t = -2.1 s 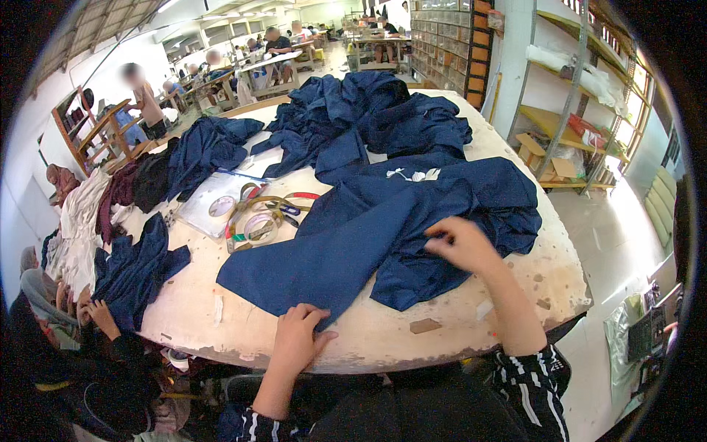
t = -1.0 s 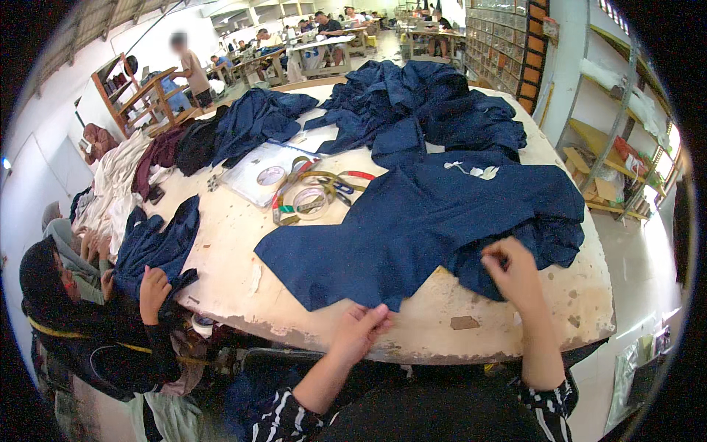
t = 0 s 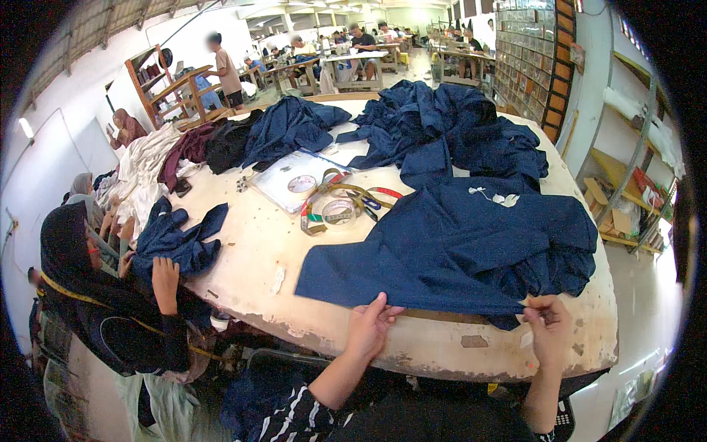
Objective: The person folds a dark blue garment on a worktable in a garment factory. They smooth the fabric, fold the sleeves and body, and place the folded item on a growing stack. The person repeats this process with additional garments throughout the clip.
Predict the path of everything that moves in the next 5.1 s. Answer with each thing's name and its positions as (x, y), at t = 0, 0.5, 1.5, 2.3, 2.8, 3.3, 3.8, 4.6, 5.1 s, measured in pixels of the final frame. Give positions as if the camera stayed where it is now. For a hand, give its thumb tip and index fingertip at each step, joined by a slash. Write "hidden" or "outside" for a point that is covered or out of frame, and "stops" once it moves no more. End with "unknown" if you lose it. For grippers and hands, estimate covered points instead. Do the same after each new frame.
dark blue garment with white flower print: (458, 249) (474, 248) (437, 263) (463, 268) (426, 275) (447, 276) (316, 332) hidden hidden
dark blue garment with white label and flower print: (499, 149) (499, 149) (499, 149) (499, 149) (499, 149) (499, 149) (499, 149) (503, 156) (483, 212)
left hand: (380, 293)/(388, 301) (348, 289)/(358, 290) (301, 275)/(303, 268) (277, 295)/(277, 291) (251, 280)/(240, 256) (409, 341)/(446, 283) (253, 369)/(233, 342) (349, 313)/(342, 286) (359, 311)/(349, 281)
right hand: (525, 311)/(530, 305) (593, 293)/(594, 289) (476, 191)/(476, 189) (556, 254)/(556, 246) (517, 208)/(508, 198) (463, 319)/(463, 309) (353, 345)/(354, 328) (482, 173)/(505, 159) (446, 326)/(447, 320)

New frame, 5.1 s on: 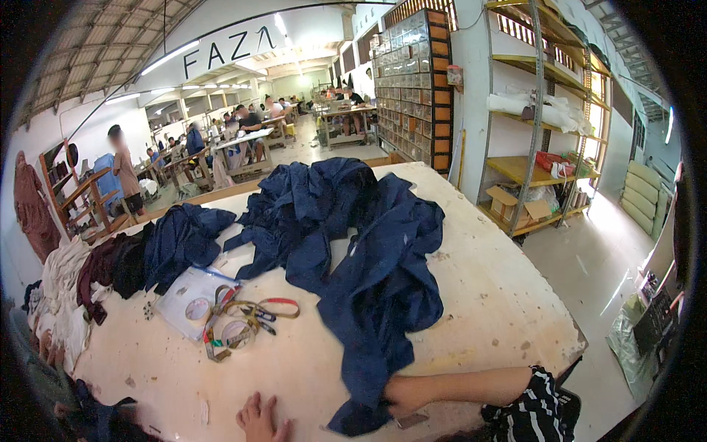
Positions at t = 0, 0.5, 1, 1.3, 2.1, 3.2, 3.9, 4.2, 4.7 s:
dark blue garment with white label and flower print: (381, 293) (354, 378) (345, 438) (380, 418) (383, 437) outside outside (389, 437) (379, 436)
left hand: (290, 423)/(270, 398) (285, 421)/(284, 399) (218, 394)/(219, 381) (273, 354)/(250, 322) (257, 415)/(245, 409) (118, 396)/(106, 384) (325, 441)/(314, 411) (366, 419)/(353, 390) (267, 432)/(250, 420)
right hand: (382, 409)/(383, 401) (379, 347)/(379, 341) (472, 290)/(457, 291) (450, 278)/(458, 251) (422, 326)/(421, 321) (323, 344)/(308, 336) (434, 419)/(437, 380) (386, 410)/(388, 374) (449, 375)/(461, 345)

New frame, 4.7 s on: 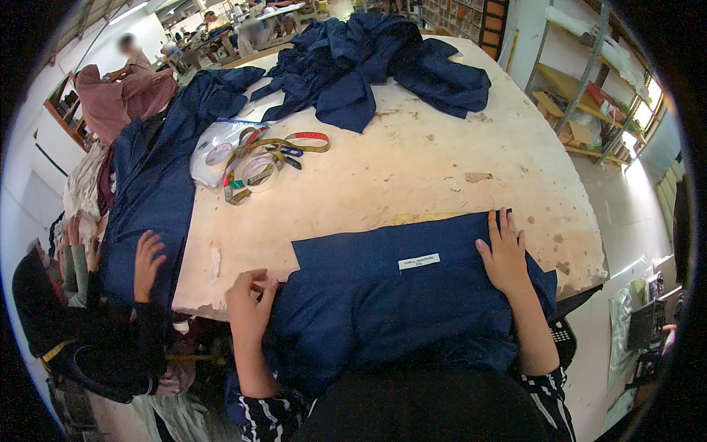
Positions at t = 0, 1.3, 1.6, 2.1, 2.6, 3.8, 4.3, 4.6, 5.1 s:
dark blue garment with white label and flower print: (398, 298) (411, 277) (419, 273) (402, 273) (396, 278) (399, 275) (399, 274) (399, 268) (398, 276)
left hand: (278, 284)/(262, 271) (268, 276)/(273, 267) (260, 268)/(268, 265) (281, 256)/(276, 262) (274, 256)/(277, 254) (275, 258)/(271, 253) (271, 259)/(273, 254) (272, 262)/(272, 252) (288, 268)/(278, 244)
right hand: (479, 242)/(495, 213) (532, 230)/(525, 220) (540, 225)/(532, 229) (519, 231)/(526, 240) (527, 221)/(527, 229) (527, 218)/(523, 220) (524, 220)/(527, 217) (528, 223)/(526, 215) (535, 230)/(534, 213)

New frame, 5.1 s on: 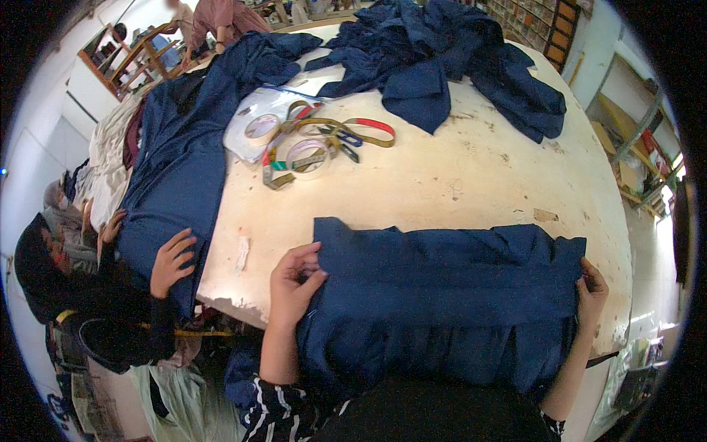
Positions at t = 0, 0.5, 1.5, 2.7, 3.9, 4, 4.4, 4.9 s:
dark blue garment with white label and flower print: (442, 304) (444, 290) (435, 300) (448, 322) (438, 296) (434, 292) (434, 281) (453, 306)
left hand: (324, 274)/(318, 246) (321, 206)/(329, 214) (387, 237)/(396, 221) (428, 294)/(425, 280) (326, 314)/(322, 296) (305, 291)/(304, 274) (342, 233)/(331, 194) (370, 318)/(357, 285)
right hand: (578, 280)/(582, 262) (567, 197)/(574, 199) (535, 236)/(528, 201) (526, 289)/(552, 244) (572, 219)/(576, 213) (570, 216)/(574, 210) (578, 222)/(583, 215) (598, 233)/(602, 227)

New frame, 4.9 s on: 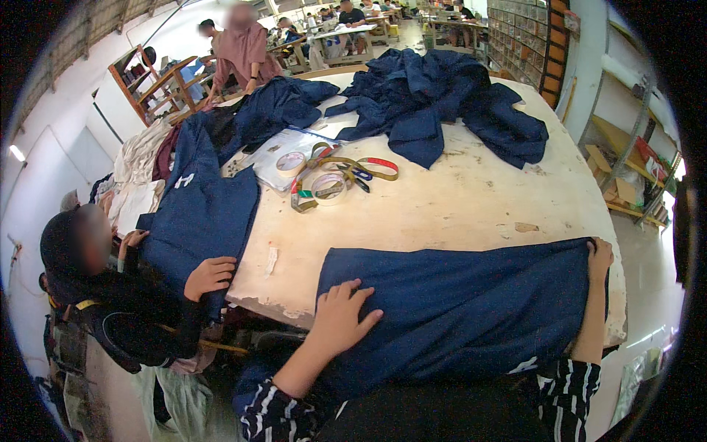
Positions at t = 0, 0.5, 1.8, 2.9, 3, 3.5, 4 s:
dark blue garment with white label and flower print: (453, 315) (452, 321) (453, 311) (449, 313) (442, 309) (435, 303) (444, 304)
left hand: (379, 315)/(369, 289) (537, 441)/(584, 397) (340, 251)/(329, 245) (313, 275)/(314, 270) (284, 265)/(287, 258) (304, 240)/(304, 237) (302, 248)/(299, 239)
right hand: (590, 245)/(593, 239) (589, 245)/(592, 241) (593, 244)/(596, 239) (597, 244)/(596, 247) (609, 241)/(605, 247) (575, 243)/(577, 246) (580, 257)/(575, 248)

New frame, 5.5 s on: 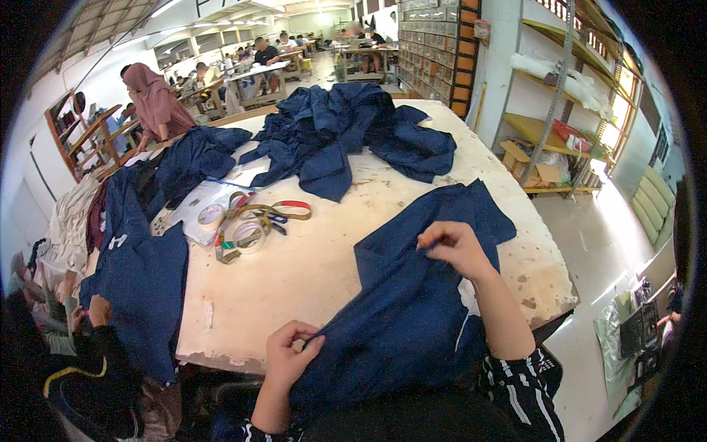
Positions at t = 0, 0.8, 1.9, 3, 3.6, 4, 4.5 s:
dark blue garment with white label and flower print: (409, 304) (399, 317) (411, 298) (407, 300) (412, 292) (415, 302) (400, 308)
left hand: (319, 339)/(314, 332) (336, 326)/(327, 314) (338, 336)/(332, 323) (298, 322)/(295, 326) (303, 355)/(302, 356) (311, 356)/(312, 353) (322, 336)/(327, 331)
right hand: (427, 250)/(420, 240) (397, 274)/(393, 251) (453, 232)/(444, 225) (450, 222)/(448, 238) (465, 229)/(463, 228) (471, 228)/(467, 226) (452, 227)/(443, 208)

